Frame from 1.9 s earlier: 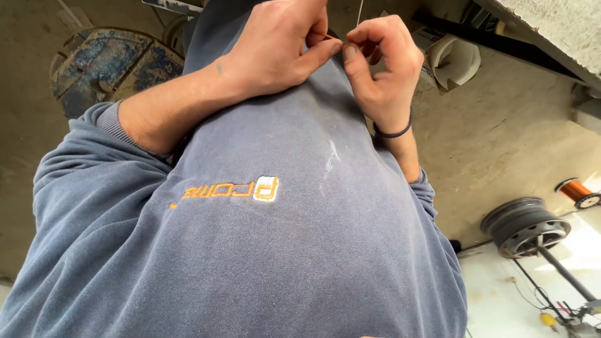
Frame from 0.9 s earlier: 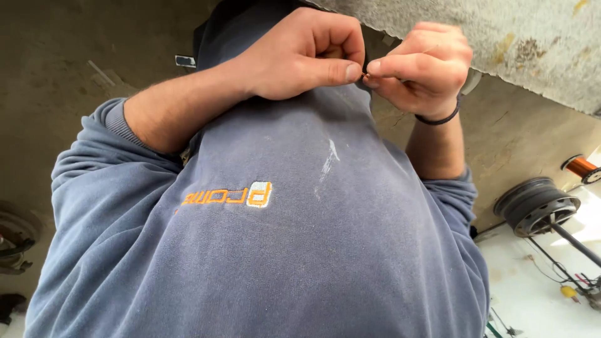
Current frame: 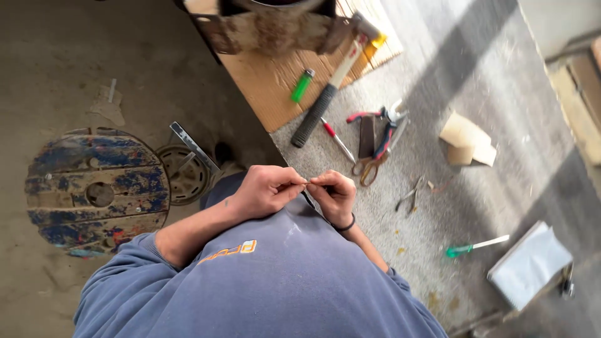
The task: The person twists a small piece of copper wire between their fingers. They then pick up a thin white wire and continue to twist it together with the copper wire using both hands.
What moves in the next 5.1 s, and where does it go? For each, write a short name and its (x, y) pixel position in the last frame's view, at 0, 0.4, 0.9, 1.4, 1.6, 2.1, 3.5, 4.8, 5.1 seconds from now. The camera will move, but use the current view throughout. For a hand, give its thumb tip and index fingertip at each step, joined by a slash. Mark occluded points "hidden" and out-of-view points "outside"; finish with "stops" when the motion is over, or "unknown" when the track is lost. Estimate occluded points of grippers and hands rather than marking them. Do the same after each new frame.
thin twisted copper wire: (308, 182) (284, 177) (262, 176) (260, 182) (265, 187) (275, 195) (287, 190) (294, 193) (294, 193)
left hand: (300, 188)/(302, 183) (277, 183)/(279, 178) (253, 182)/(255, 177) (246, 185)/(247, 183) (254, 191)/(251, 190) (269, 202)/(268, 199) (282, 196)/(279, 196) (284, 198)/(282, 193) (284, 195)/(286, 191)
right hand: (310, 186)/(316, 183) (290, 178)/(293, 173) (267, 183)/(265, 174) (272, 181)/(274, 178) (275, 189)/(276, 187) (278, 200)/(279, 195) (287, 194)/(290, 192) (295, 199)/(298, 197) (299, 196)/(303, 191)

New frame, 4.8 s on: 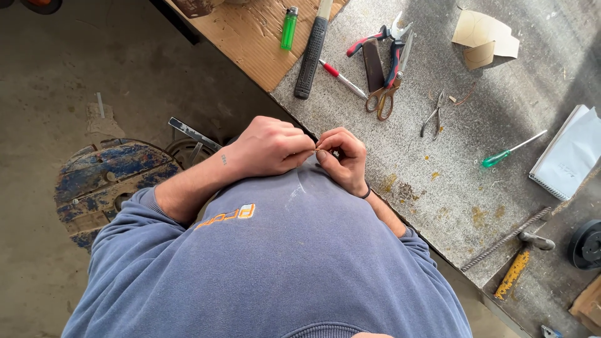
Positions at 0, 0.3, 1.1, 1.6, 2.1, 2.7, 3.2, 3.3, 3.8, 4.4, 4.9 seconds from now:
thin twisted copper wire: (316, 147) (316, 147) (309, 148) (313, 140) (315, 146) (311, 158) (312, 163) stops
short thin white strand: hidden hidden hidden (322, 143) hidden hidden (318, 163) (317, 163) (310, 161) stops
left hand: (308, 154)/(304, 150) (307, 152)/(308, 147) (302, 152)/(301, 151) (298, 138)/(298, 136) (302, 147)/(302, 144) (301, 159)/(300, 159) (300, 162)/(301, 160) (299, 163)/(299, 160) (298, 166)/(298, 162) (298, 166)/(301, 162) (299, 161)/(303, 156)
right hand: (318, 154)/(321, 151) (321, 150)/(324, 144) (313, 150)/(315, 147) (322, 146)/(325, 138) (325, 148)/(330, 141) (312, 157)/(317, 155) (318, 167)/(327, 162) (317, 166)/(324, 162) (309, 162)/(318, 159) (311, 165)/(318, 157) (315, 163)/(320, 159)

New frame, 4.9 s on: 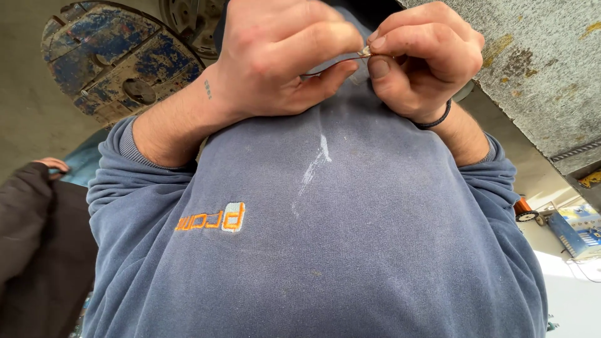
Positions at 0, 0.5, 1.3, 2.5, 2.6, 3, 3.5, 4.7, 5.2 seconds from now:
thin twisted copper wire: (359, 56) (361, 51) (364, 43) (363, 52) (364, 52) (367, 52) (360, 61) (360, 77) (359, 80)
short thin white strand: (365, 52) (369, 42) (374, 28) hidden hidden (362, 50) hidden hidden (365, 78)
left hand: (340, 57)/(347, 50) (343, 51)/(349, 54) (335, 60)/(323, 61) (341, 72)/(318, 69) (335, 73)/(320, 69) (335, 68)/(320, 66) (337, 72)/(316, 73) (343, 81)/(321, 85) (349, 84)/(341, 80)
right hand: (370, 51)/(381, 41) (361, 49)/(379, 39) (385, 30)/(392, 25) (365, 50)/(377, 42) (368, 58)/(375, 49) (401, 54)/(393, 36) (365, 51)/(370, 52) (356, 74)/(372, 68) (360, 78)/(377, 69)

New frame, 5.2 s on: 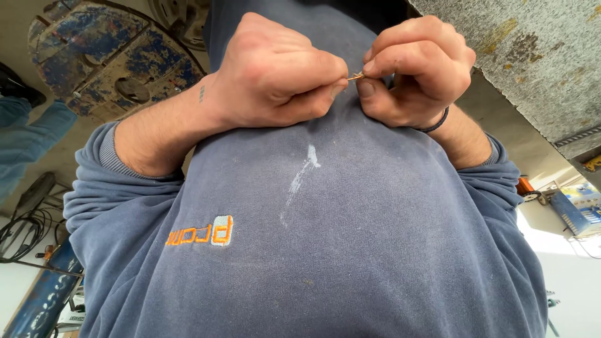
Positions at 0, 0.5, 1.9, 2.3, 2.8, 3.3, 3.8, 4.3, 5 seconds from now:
thin twisted copper wire: (354, 77) hidden hidden hidden (340, 56) (334, 57) (329, 58) (335, 27) (332, 34)
short thin white strand: (360, 74) hidden hidden hidden (351, 49) (329, 55) (308, 61) (311, 34) (324, 38)
left hand: (343, 81)/(334, 78) (333, 80)/(320, 81) (331, 59)/(329, 67) (323, 60)/(326, 66) (310, 62)/(316, 57) (329, 59)/(319, 66) (289, 67)/(284, 67) (293, 46)/(291, 39) (297, 51)/(295, 38)
right hand: (355, 74)/(372, 64) (354, 60)/(354, 64) (356, 63)/(370, 60) (343, 62)/(350, 53) (363, 49)/(371, 39) (341, 60)/(353, 54) (355, 45)/(360, 38) (362, 28)/(370, 5) (336, 38)/(349, 34)

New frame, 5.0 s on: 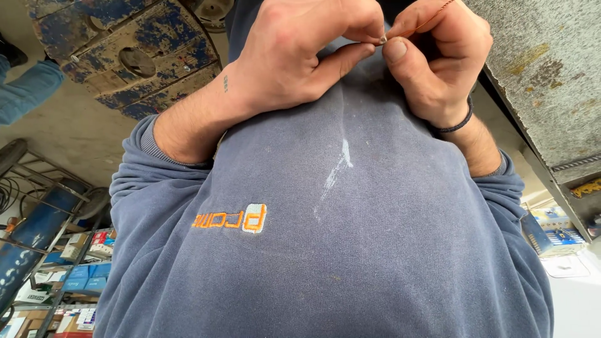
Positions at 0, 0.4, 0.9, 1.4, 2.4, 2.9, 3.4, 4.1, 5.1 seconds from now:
thin twisted copper wire: (393, 36) (387, 40) (391, 38) (363, 29) (384, 14) (384, 19) (375, 15) (414, 58) (455, 20)
short thin white strand: (383, 39) (371, 42) (373, 43) (372, 23) hidden hidden hidden hidden hidden
left hand: (357, 49)/(364, 35) (350, 46)/(359, 36) (348, 43)/(354, 37) (347, 28)/(351, 25) (343, 22)/(347, 19) (373, 36)/(365, 28) (346, 39)/(327, 40) (399, 90)/(393, 79) (422, 64)/(412, 55)
right hand: (393, 41)/(401, 38) (386, 44)/(392, 40) (386, 44)/(397, 43) (370, 43)/(377, 14) outside (392, 18)/(391, 15) outside/(406, 12) (481, 7)/(455, 41) outside

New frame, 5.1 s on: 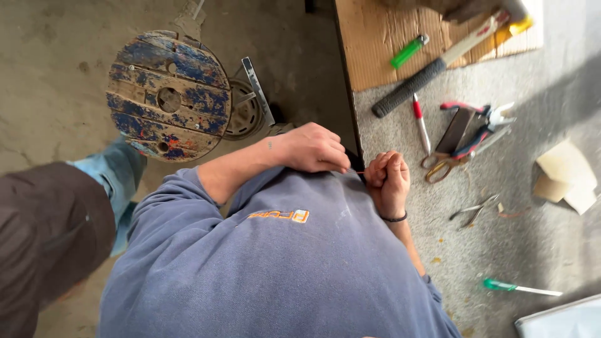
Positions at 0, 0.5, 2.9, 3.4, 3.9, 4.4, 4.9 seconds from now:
thin twisted copper wire: (360, 173) (328, 118) (349, 7) (349, 7) (349, 7) (349, 7) hidden
left hand: (341, 176)/(338, 170) (290, 108)/(299, 108) outside unknown
right hand: (399, 156)/(383, 169) (374, 97)/(359, 113) (471, 86)/(456, 96) (451, 162)/(448, 168) (455, 140)/(459, 144) (366, 320)/(367, 336) unknown

